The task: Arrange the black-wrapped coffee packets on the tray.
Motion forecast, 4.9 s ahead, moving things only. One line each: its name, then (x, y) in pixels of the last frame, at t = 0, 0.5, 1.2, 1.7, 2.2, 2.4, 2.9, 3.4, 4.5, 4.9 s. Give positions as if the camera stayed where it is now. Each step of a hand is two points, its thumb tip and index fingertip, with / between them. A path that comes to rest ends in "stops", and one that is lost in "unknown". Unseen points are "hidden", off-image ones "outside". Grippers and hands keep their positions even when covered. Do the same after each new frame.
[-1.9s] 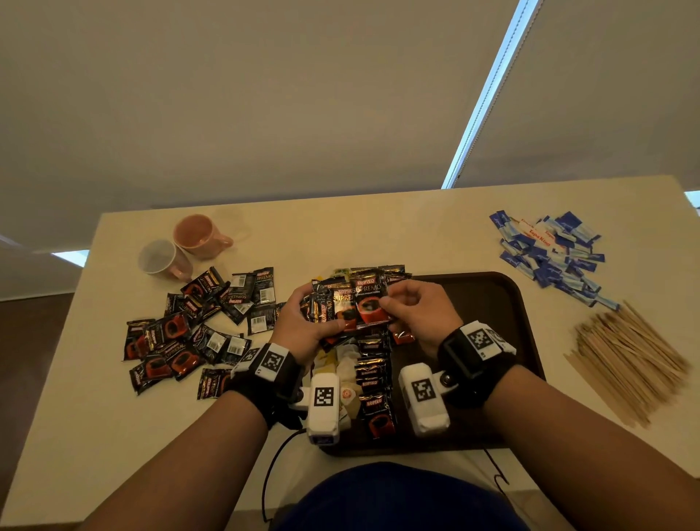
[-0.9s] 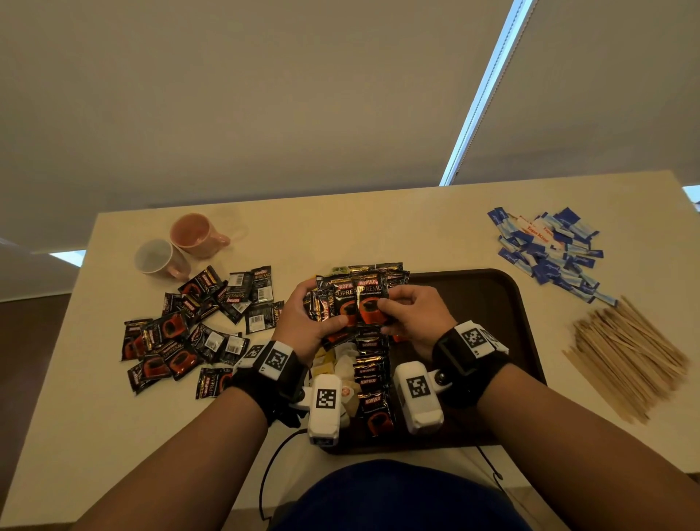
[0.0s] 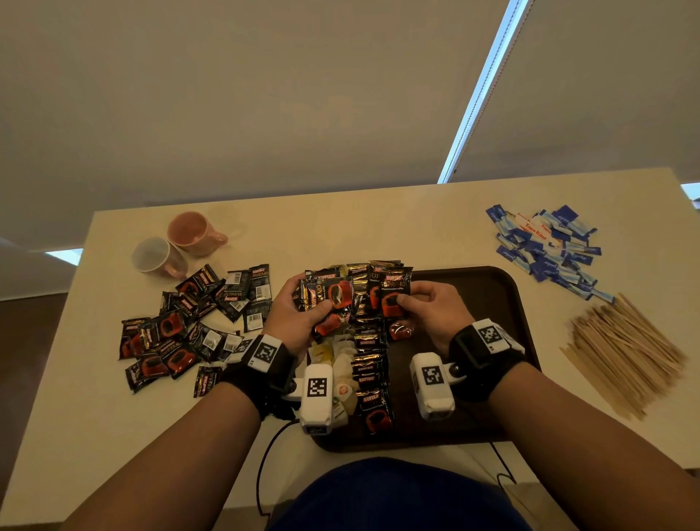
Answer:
bunch of black coffee packets: (325, 298) (323, 301) (327, 304) (337, 306) (340, 318) (335, 322) (340, 330) (338, 324) (343, 303) (337, 295)
black coffee packet with red cup: (392, 292) (413, 337) (403, 339) (400, 350) stops
black coffee packet with red cup: hidden hidden hidden hidden (376, 315) (379, 315) (369, 315) (389, 297) (374, 294) (376, 284)
black coffee packet with red cup: hidden hidden hidden hidden hidden hidden hidden (364, 320) (353, 313) (343, 296)
left hand: (329, 305)/(315, 274) (327, 308)/(313, 278) (331, 308)/(319, 280) (347, 307)/(324, 277) (343, 344)/(339, 302) (339, 344)/(332, 301) (345, 341)/(344, 297) (335, 333)/(338, 309) (333, 301)/(345, 294) (330, 294)/(335, 294)
right hand: (399, 299)/(396, 294) (422, 343)/(421, 339) (410, 340)/(418, 336) (399, 317)/(409, 314) (367, 313)/(371, 297) (387, 306)/(388, 301) (378, 306)/(379, 300) (395, 294)/(399, 287) (382, 290)/(386, 285) (384, 283)/(385, 276)

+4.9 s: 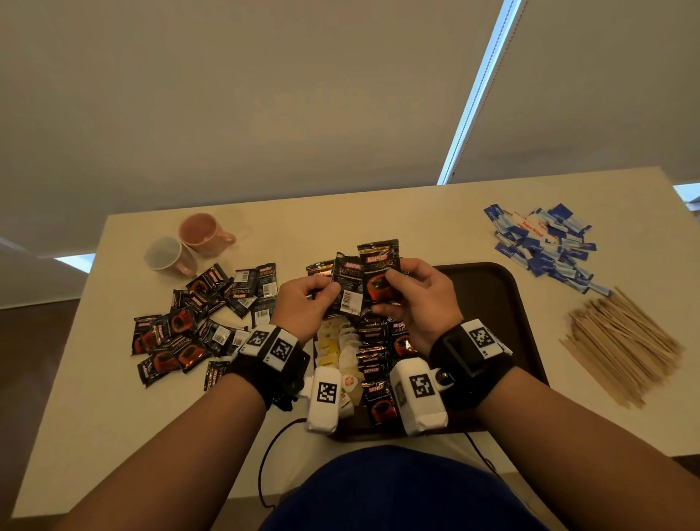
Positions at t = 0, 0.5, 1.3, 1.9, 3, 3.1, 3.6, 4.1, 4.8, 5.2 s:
bunch of black coffee packets: (343, 286) (347, 294) (347, 302) (350, 300) (342, 301) (341, 302) (347, 304) (346, 310) (358, 323) (371, 333)
black coffee packet with red cup: (381, 272) (409, 344) (407, 350) (407, 356) (407, 356) (407, 356) (407, 356) hidden hidden hidden
black coffee packet with red cup: (349, 287) (351, 297) (353, 304) (363, 306) (392, 302) (392, 304) (405, 317) (410, 367) stops
black coffee packet with red cup: hidden hidden hidden hidden (342, 301) (342, 301) (346, 303) (345, 307) (357, 319) (406, 317)
left hand: (337, 285)/(342, 285) (337, 292)/(337, 290) (338, 301)/(340, 300) (349, 301)/(346, 298) (346, 309)/(336, 289) (346, 308)/(335, 289) (349, 311)/(340, 292) (346, 318)/(335, 299) (358, 326)/(346, 307) (366, 338)/(367, 311)
right hand: (388, 272)/(388, 266) (416, 347)/(419, 339) (412, 346)/(420, 339) (369, 295)/(373, 299) (394, 279)/(378, 296) (397, 277)/(382, 292) (414, 305)/(407, 302) (412, 357)/(416, 351) (404, 314)/(406, 327) (408, 309)/(408, 312)

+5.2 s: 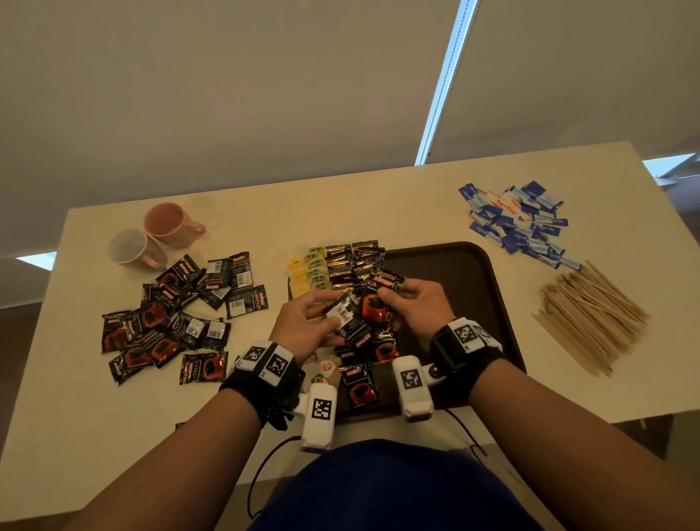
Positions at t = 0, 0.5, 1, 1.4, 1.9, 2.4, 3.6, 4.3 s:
black coffee packet with red cup: (378, 299) (394, 358) (388, 358) (386, 361) (390, 371) hidden hidden hidden
black coffee packet with red cup: (345, 314) (344, 306) (327, 314) (341, 330) (374, 341) (388, 366) stops
black coffee packet with barcode: (182, 426) (182, 426) (182, 426) (182, 426) (182, 426) hidden (164, 437) (156, 406)
black coffee packet with red cup: hidden hidden hidden (252, 378) (252, 378) (252, 378) (154, 391) (148, 376)
left hand: (340, 322)/(341, 295) (331, 313)/(331, 300) (318, 320)/(314, 293) (334, 338)/(334, 325) (355, 346)/(353, 321) (278, 346)/(280, 339) (195, 436)/(187, 410) (207, 419)/(198, 390)
right hand: (381, 291)/(381, 294) (402, 353)/(402, 358) (394, 352)/(400, 348) (394, 339)/(405, 343) (381, 333)/(381, 337) (392, 356)/(400, 357) (243, 385)/(248, 361) (253, 372)/(247, 348)

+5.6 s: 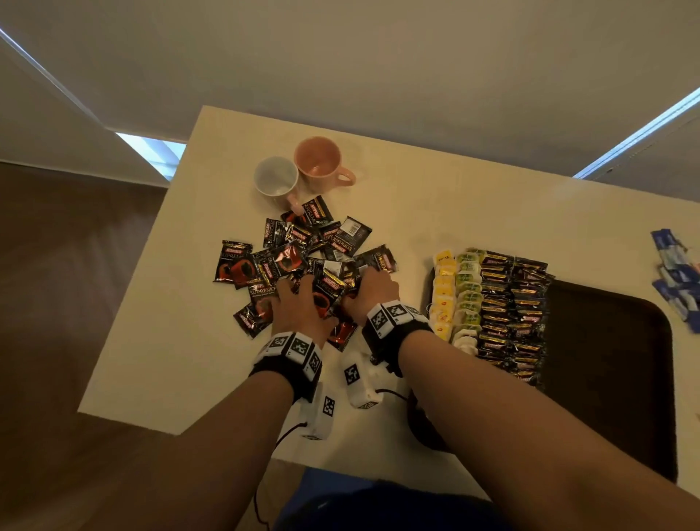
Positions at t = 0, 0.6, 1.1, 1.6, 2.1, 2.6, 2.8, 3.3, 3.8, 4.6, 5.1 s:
handful of black coffee packets: (327, 290) (336, 302) (351, 307) (377, 321) (464, 325) (484, 334) (486, 334) (473, 337) (473, 334) (460, 333) (458, 336)
black coffee packet with red cup: hidden hidden hidden hidden (521, 349) (573, 405) (539, 423) (537, 419) (530, 416) stops
black coffee packet with red cup: hidden hidden hidden hidden (479, 298) (502, 309) (504, 311) (491, 313) (491, 309) (478, 308) (475, 310)
black coffee packet with red cup: hidden hidden hidden hidden hidden (502, 360) (503, 362) (492, 364) (492, 361) (479, 359) (476, 361)
left hand: (333, 320)/(309, 278) (348, 333)/(328, 287) (321, 298)/(301, 292) (370, 306)/(366, 307) (459, 316)/(439, 307) (490, 327)/(463, 318) (491, 328)/(468, 319) (478, 328)/(455, 320) (477, 326)/(454, 319) (466, 326)/(440, 316) (461, 328)/(440, 321)
right hand: (342, 299)/(363, 282) (341, 296)/(357, 288) (355, 305)/(369, 289) (388, 318)/(390, 309) (507, 331)/(507, 323) (562, 396)/(555, 383) (544, 418)/(527, 394) (535, 410)/(538, 378) (516, 432)/(537, 396) (516, 403)/(540, 372) (549, 327)/(542, 318)

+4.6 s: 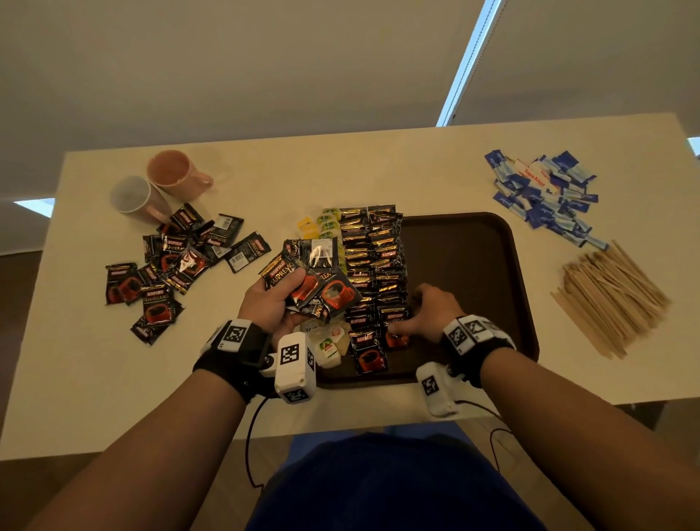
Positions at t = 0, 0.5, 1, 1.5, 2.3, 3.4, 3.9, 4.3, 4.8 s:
handful of black coffee packets: (311, 279) (307, 282) (302, 282) (313, 281) (308, 280) (342, 293) (335, 299) (333, 299) (326, 290)
black coffee packet with red cup: (396, 332) (394, 332) (394, 332) (396, 329) (394, 310) (395, 319) stops
black coffee packet with red cup: (319, 254) (315, 256) (311, 256) (323, 256) (319, 255) (371, 268) (412, 272) (429, 273) (414, 291)
black coffee packet with red cup: (332, 297) (329, 298) (325, 300) (337, 298) (331, 296) (365, 319) (359, 309) (356, 308) (349, 297)
black coffee packet with red cup: hidden hidden hidden hidden hidden (329, 288) (319, 285) (316, 284) (307, 275)
left hand: (305, 271)/(296, 271) (301, 273)/(294, 275) (296, 275)/(289, 274) (308, 273)/(304, 274) (303, 271)/(297, 272) (348, 285)/(339, 278) (334, 281)/(326, 277) (330, 281)/(323, 276) (323, 271)/(317, 267)
right hand: (386, 327)/(413, 297) (405, 256)/(405, 252) (399, 237)/(395, 225) (390, 333)/(414, 306) (389, 327)/(407, 293) (372, 271)/(373, 261) (411, 283)/(407, 272) (424, 277)/(417, 274) (407, 288)/(399, 295)

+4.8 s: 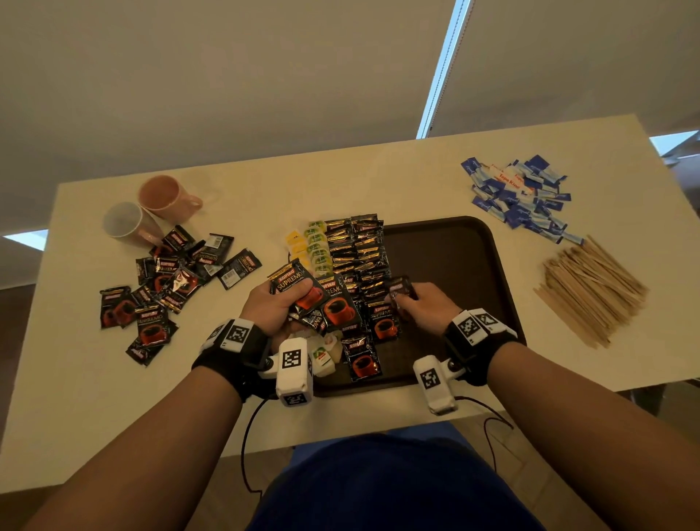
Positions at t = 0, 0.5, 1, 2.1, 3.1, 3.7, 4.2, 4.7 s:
handful of black coffee packets: (315, 299) (312, 301) (319, 307) (314, 307) (333, 314) (326, 314) stops
black coffee packet with red cup: (400, 294) (391, 326) (384, 332) hidden hidden hidden hidden hidden
black coffee packet with red cup: (337, 303) (333, 306) (342, 314) (390, 343) (389, 343) (389, 343) hidden hidden
black coffee packet with red cup: (296, 286) (292, 288) (303, 295) (309, 296) (329, 304) (384, 309) (388, 342) (386, 345)
left hand: (311, 281)/(306, 278) (306, 285)/(301, 282) (317, 291)/(311, 287) (321, 294)/(315, 287) (350, 301)/(336, 291) (323, 315)/(321, 301) (321, 312)/(319, 299) (321, 307)/(319, 293)
right hand: (394, 292)/(386, 299) (395, 330)/(390, 323) (393, 326)/(403, 320) (394, 338)/(402, 333) (342, 306)/(350, 301) (394, 314)/(395, 310) (396, 349)/(410, 351) (373, 328)/(394, 338)

